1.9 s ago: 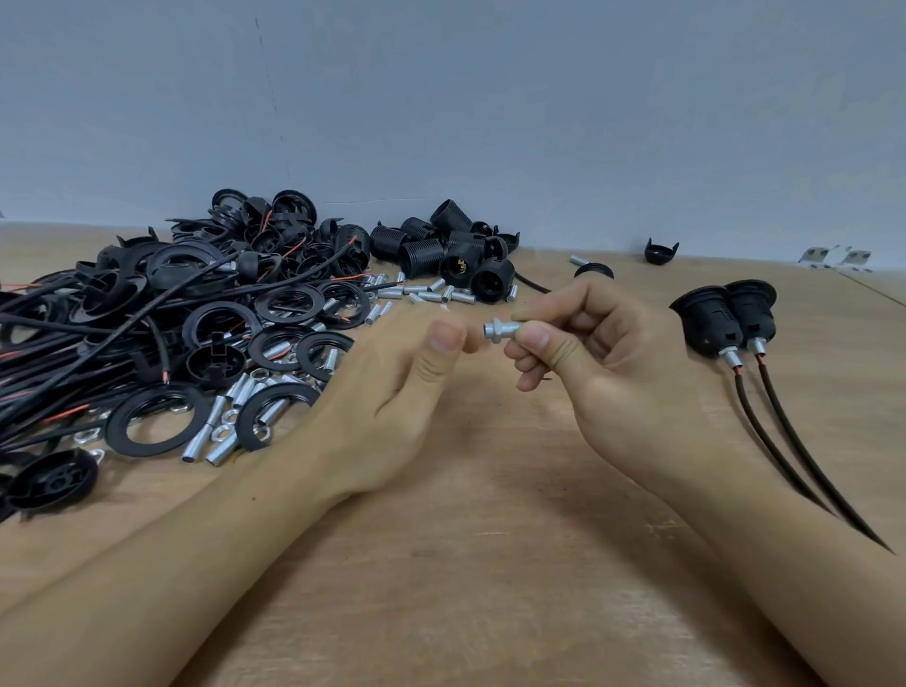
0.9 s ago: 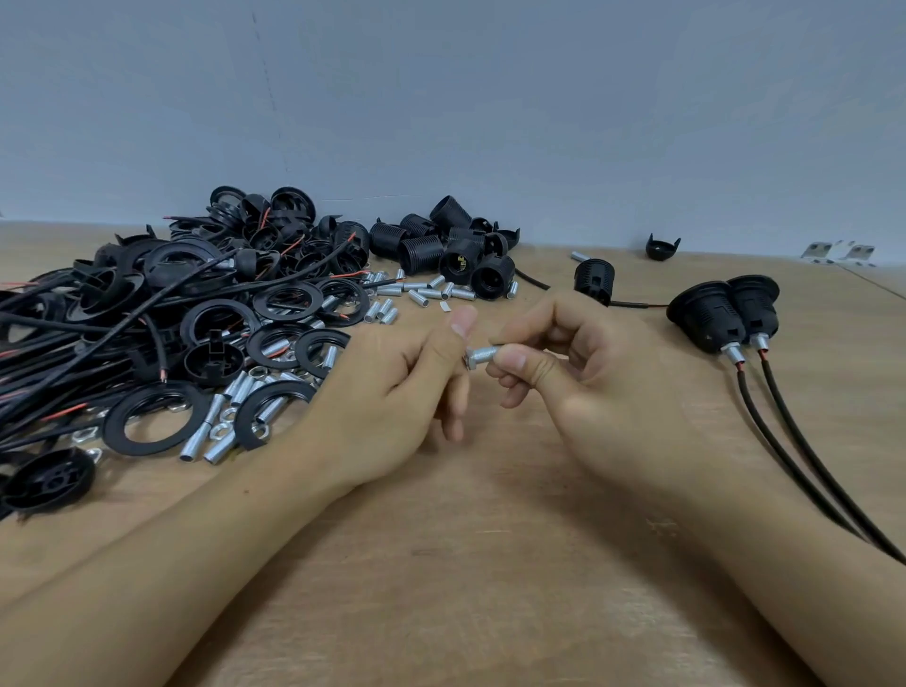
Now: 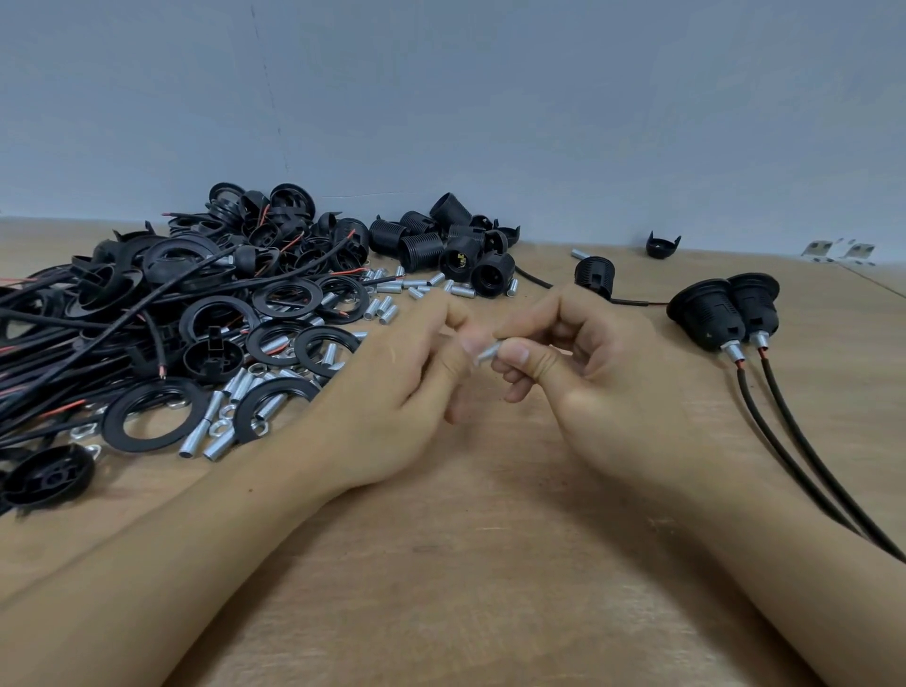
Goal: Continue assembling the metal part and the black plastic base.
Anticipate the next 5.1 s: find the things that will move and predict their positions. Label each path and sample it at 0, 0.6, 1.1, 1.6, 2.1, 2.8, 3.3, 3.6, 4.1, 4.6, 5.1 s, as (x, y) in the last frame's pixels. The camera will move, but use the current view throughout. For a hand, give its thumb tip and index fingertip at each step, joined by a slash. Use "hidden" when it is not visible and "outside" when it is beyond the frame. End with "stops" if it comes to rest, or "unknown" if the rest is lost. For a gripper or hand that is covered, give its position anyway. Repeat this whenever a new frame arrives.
silver threaded tube: (488, 353) (488, 338) (494, 336) (474, 323) (477, 328) hidden hidden hidden hidden hidden hidden
silver hex nut: (474, 343) (472, 338) hidden hidden hidden hidden hidden (457, 321) (462, 328) (478, 326) (500, 364)
silver threaded tube: hidden hidden hidden hidden hidden hidden hidden hidden (493, 331) (511, 288) (488, 324)
left hand: (480, 328)/(474, 351) (492, 327)/(482, 342) (477, 313)/(466, 382) (455, 296)/(466, 374) (447, 288)/(432, 379) (445, 293)/(440, 348) (458, 300)/(460, 316) (469, 317)/(468, 330) (478, 327)/(471, 332) (497, 327)/(497, 319) (522, 365)/(508, 365)
right hand: (496, 345)/(498, 348) (497, 337)/(504, 336) (496, 335)/(502, 333) (482, 348)/(480, 333) (484, 338)/(473, 315) (456, 302)/(449, 313) (460, 271)/(458, 277) (467, 285)/(458, 291) (504, 334)/(494, 317) (535, 294)/(532, 295) (500, 336)/(509, 328)

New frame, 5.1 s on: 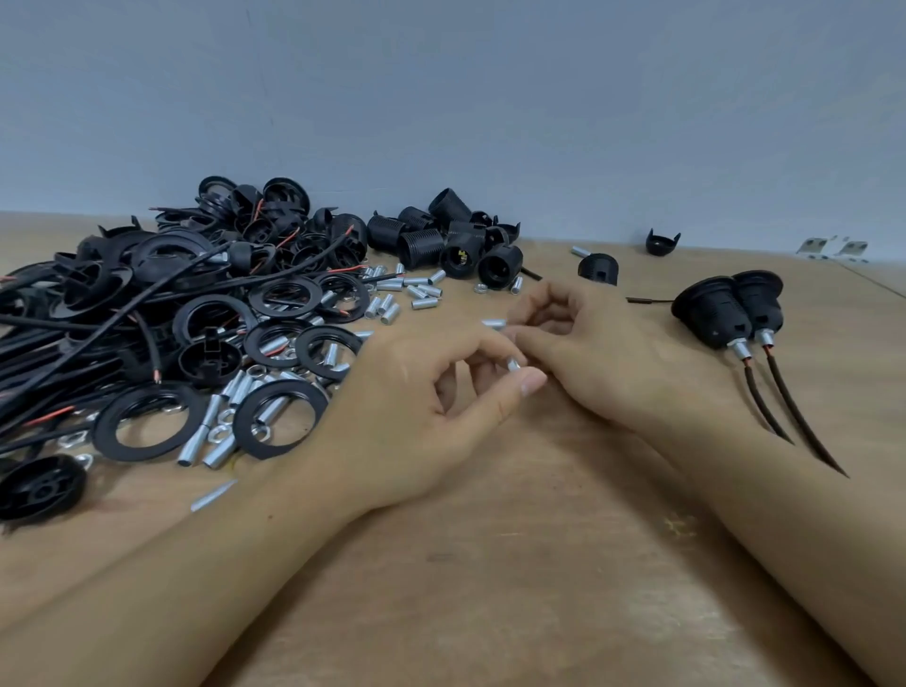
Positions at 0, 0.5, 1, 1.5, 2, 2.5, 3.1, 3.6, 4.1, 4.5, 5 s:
silver hex nut: (514, 365) (511, 372) (524, 381) (521, 378) (501, 340) (508, 320) (511, 328) (514, 334) (514, 327) stops
silver threaded tube: hidden hidden (402, 272) (451, 291) (540, 326) (535, 331) (530, 337) (536, 339) (537, 324) (528, 332) (533, 333)
left hand: (537, 366)/(521, 366) (527, 373)/(510, 381) (541, 388)/(520, 396) (535, 381)/(510, 386) (513, 347)/(511, 339) (493, 328)/(523, 316) (504, 326)/(527, 332) (512, 344)/(524, 326) (505, 335)/(529, 333) (507, 327)/(532, 342) (504, 336)/(528, 344)
right hand: (507, 335)/(516, 327) (404, 292)/(410, 286) (411, 273)/(412, 274) (424, 255)/(441, 270) (575, 352)/(558, 326) (547, 360)/(543, 331) (552, 363)/(563, 355) (548, 352)/(551, 329) (558, 341)/(563, 324) (554, 346)/(554, 333) (552, 345)/(545, 330)

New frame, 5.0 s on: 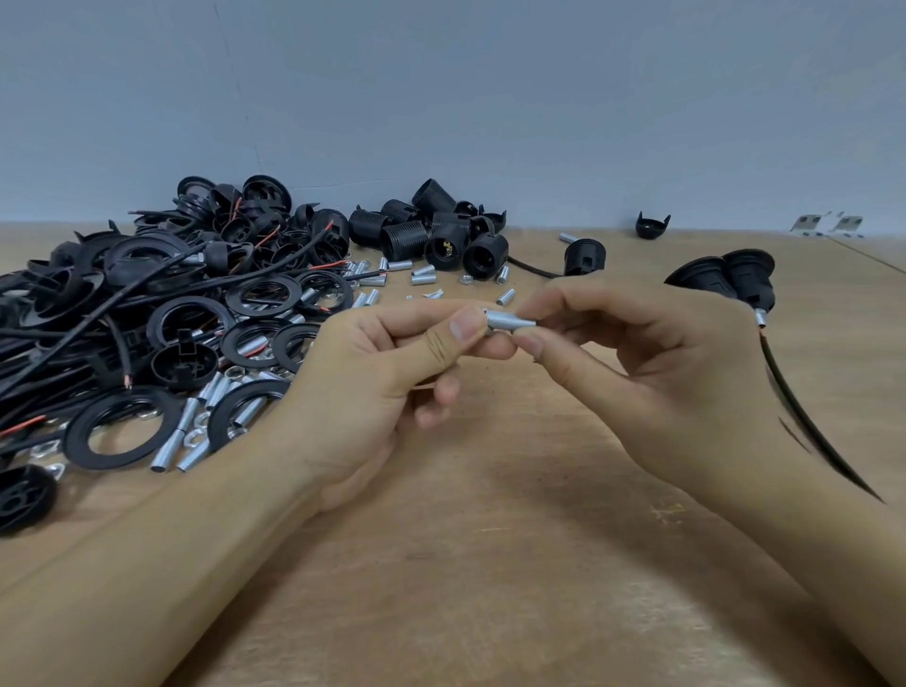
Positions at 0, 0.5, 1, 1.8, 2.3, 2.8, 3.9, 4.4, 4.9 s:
silver hex nut: (484, 317) (485, 326) (502, 315) (520, 308) (518, 317) (526, 317) (519, 328) (513, 335) (508, 331)
silver threaded tube: (507, 322) (506, 330) (517, 315) (525, 309) (518, 318) (524, 319) (514, 329) (508, 335) (505, 331)
black plastic base cap: hidden hidden hidden hidden hidden hidden hidden (305, 187) (302, 108)
left hand: (477, 326)/(505, 334) (478, 337)/(499, 332) (471, 368)/(478, 250) (468, 334)/(465, 241) (499, 391)/(499, 260) (494, 379)/(502, 260) (315, 262)/(287, 248) (323, 195)/(308, 177) (342, 135)/(323, 137)
right hand: (528, 333)/(519, 318) (518, 338)/(508, 327) (543, 302)/(523, 321) (543, 300)/(531, 310) (547, 298)/(528, 314) (545, 298)/(530, 314) (526, 318)/(523, 331) (527, 322)/(513, 335) (522, 329)/(511, 332)

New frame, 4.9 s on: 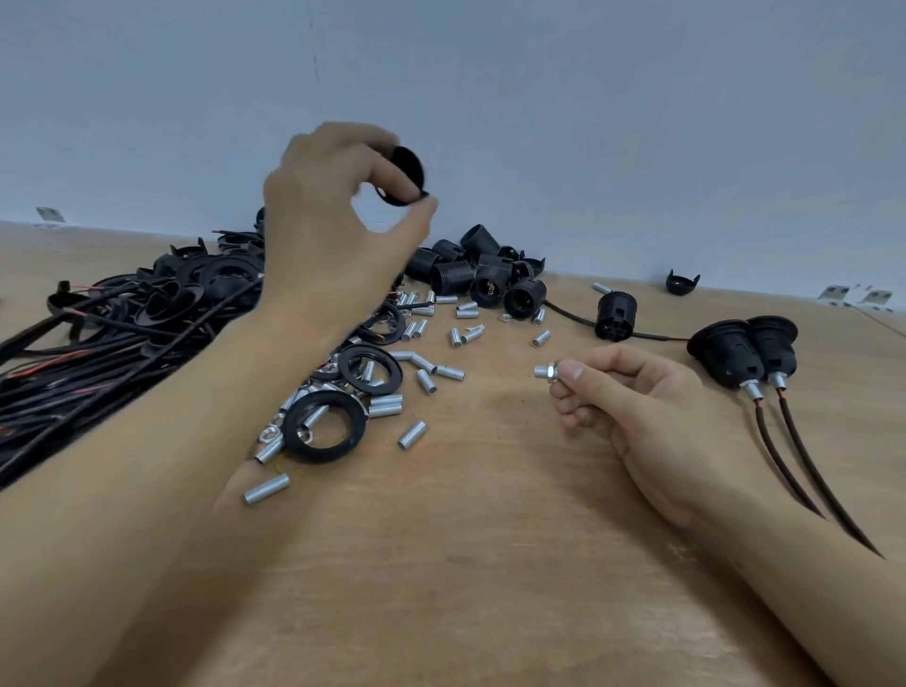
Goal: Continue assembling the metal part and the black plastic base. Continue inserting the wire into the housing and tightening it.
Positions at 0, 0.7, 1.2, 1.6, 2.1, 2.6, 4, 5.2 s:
silver hex nut: (551, 371) (557, 357) (553, 363) (560, 371) (567, 379) (565, 376) hidden hidden
silver threaded tube: (548, 371) (553, 357) (552, 363) (565, 373) (574, 379) (572, 378) (566, 397) (598, 356)
black plastic base cap: (401, 176) (518, 353) (519, 356) (528, 365) (539, 370) (536, 369) (539, 392) (572, 345)
left hand: (429, 198)/(413, 197) (511, 360)/(518, 317) (515, 368)/(525, 322) (525, 379)/(532, 330) (538, 382)/(543, 333) (529, 380)/(542, 334) (538, 422)/(549, 366) (382, 272)/(406, 257)
right hand: (564, 371)/(553, 372) (568, 372)/(565, 354) (569, 373)/(559, 358) (594, 331)/(548, 396) (605, 328)/(569, 412) (593, 330)/(579, 430) (563, 347)/(590, 439) (602, 340)/(584, 394)

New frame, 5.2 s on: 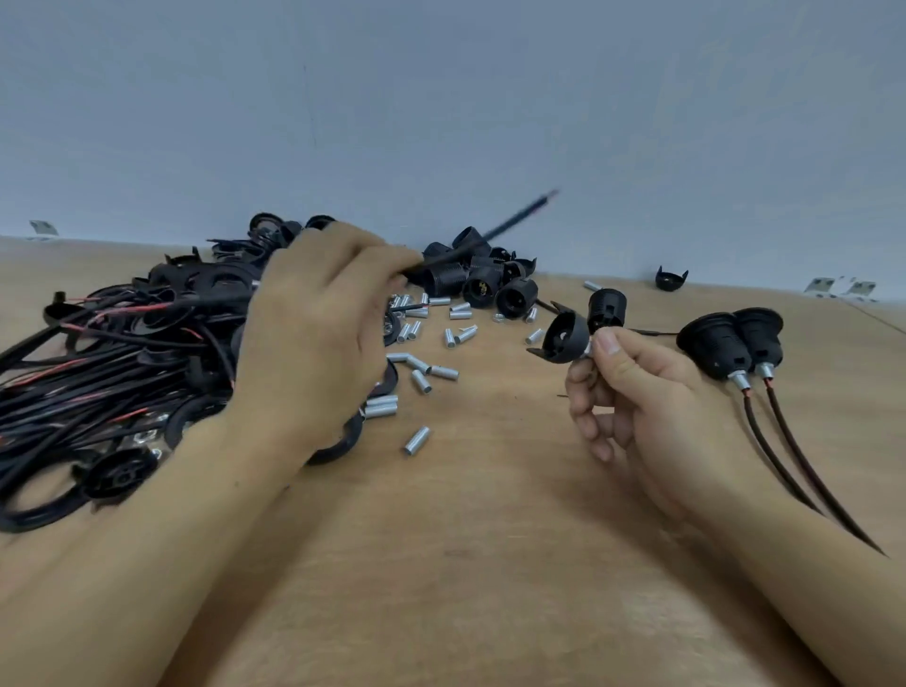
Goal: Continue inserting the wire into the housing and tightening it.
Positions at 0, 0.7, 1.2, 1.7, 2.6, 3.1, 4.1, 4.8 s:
silver threaded tube: (589, 347) hidden hidden (608, 336) hidden hidden hidden hidden
black plastic base cap: (563, 337) (617, 323) (578, 348) (580, 329) (571, 385) (584, 404) (589, 411) (592, 416)
black cable with red and black wires: (411, 269) (378, 300) (470, 337) (505, 330) (536, 378) (710, 454) (751, 453) (749, 464)
black threaded socket housing: hidden hidden hidden hidden (451, 277) (451, 277) (461, 230) (494, 371)
left hand: (376, 271)/(400, 256) (368, 309)/(441, 303) (397, 330)/(461, 322) (473, 338)/(484, 305) (478, 362)/(480, 371) (507, 361)/(495, 312) (467, 246)/(465, 191) (515, 400)/(509, 336)
right hand: (593, 332)/(577, 384) (643, 324)/(636, 377) (612, 338)/(588, 383) (610, 339)/(596, 338) (541, 392)/(520, 354) (518, 379)/(499, 373) (558, 332)/(558, 350) (562, 345)/(558, 352)

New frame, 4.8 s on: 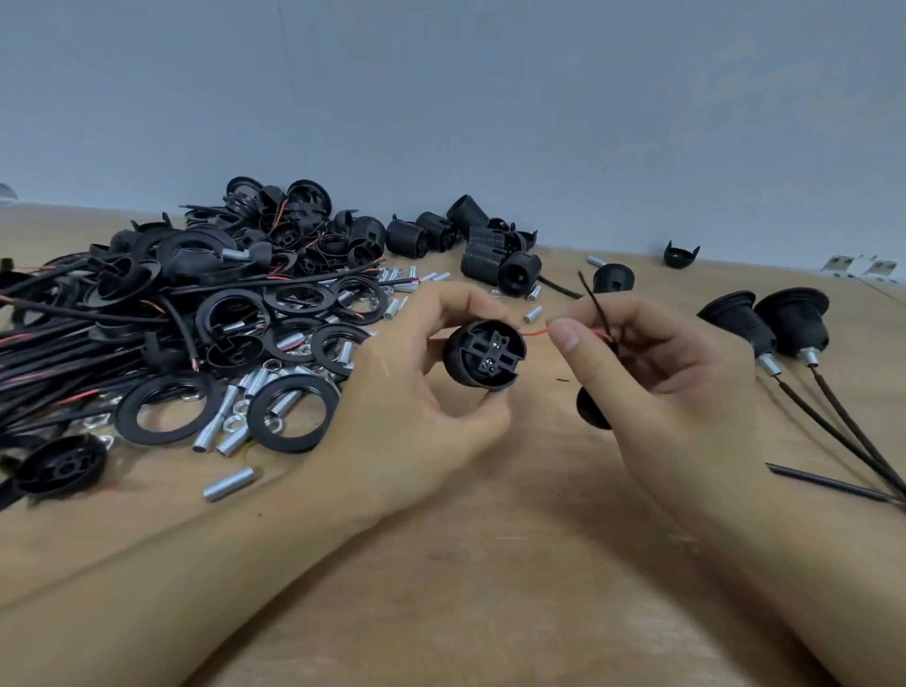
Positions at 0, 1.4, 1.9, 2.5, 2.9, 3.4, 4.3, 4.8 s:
black plastic base cap: (593, 408) (619, 385) (612, 388) (575, 440) (592, 418) (590, 419) (573, 445) (583, 443)
black cable with red and black wires: (779, 469) (765, 468) (755, 467) (755, 467) (748, 466) (745, 463) (746, 452) (759, 454)
black threaded socket housing: (483, 354) (500, 373) (498, 380) (496, 375) (489, 376) (486, 387) (482, 384) (465, 377)
left hand: (506, 387)/(501, 315) (533, 399)/(545, 333) (527, 410)/(546, 343) (526, 406)/(546, 334) (527, 402)/(544, 343) (540, 409)/(551, 352) (548, 415)/(523, 349) (527, 388)/(467, 337)
right hand: (561, 326)/(557, 333) (550, 337)/(554, 355) (539, 343)/(542, 359) (530, 359)/(538, 376) (517, 370)/(524, 384) (509, 375)/(519, 384) (516, 374)/(514, 384) (533, 356)/(509, 309)

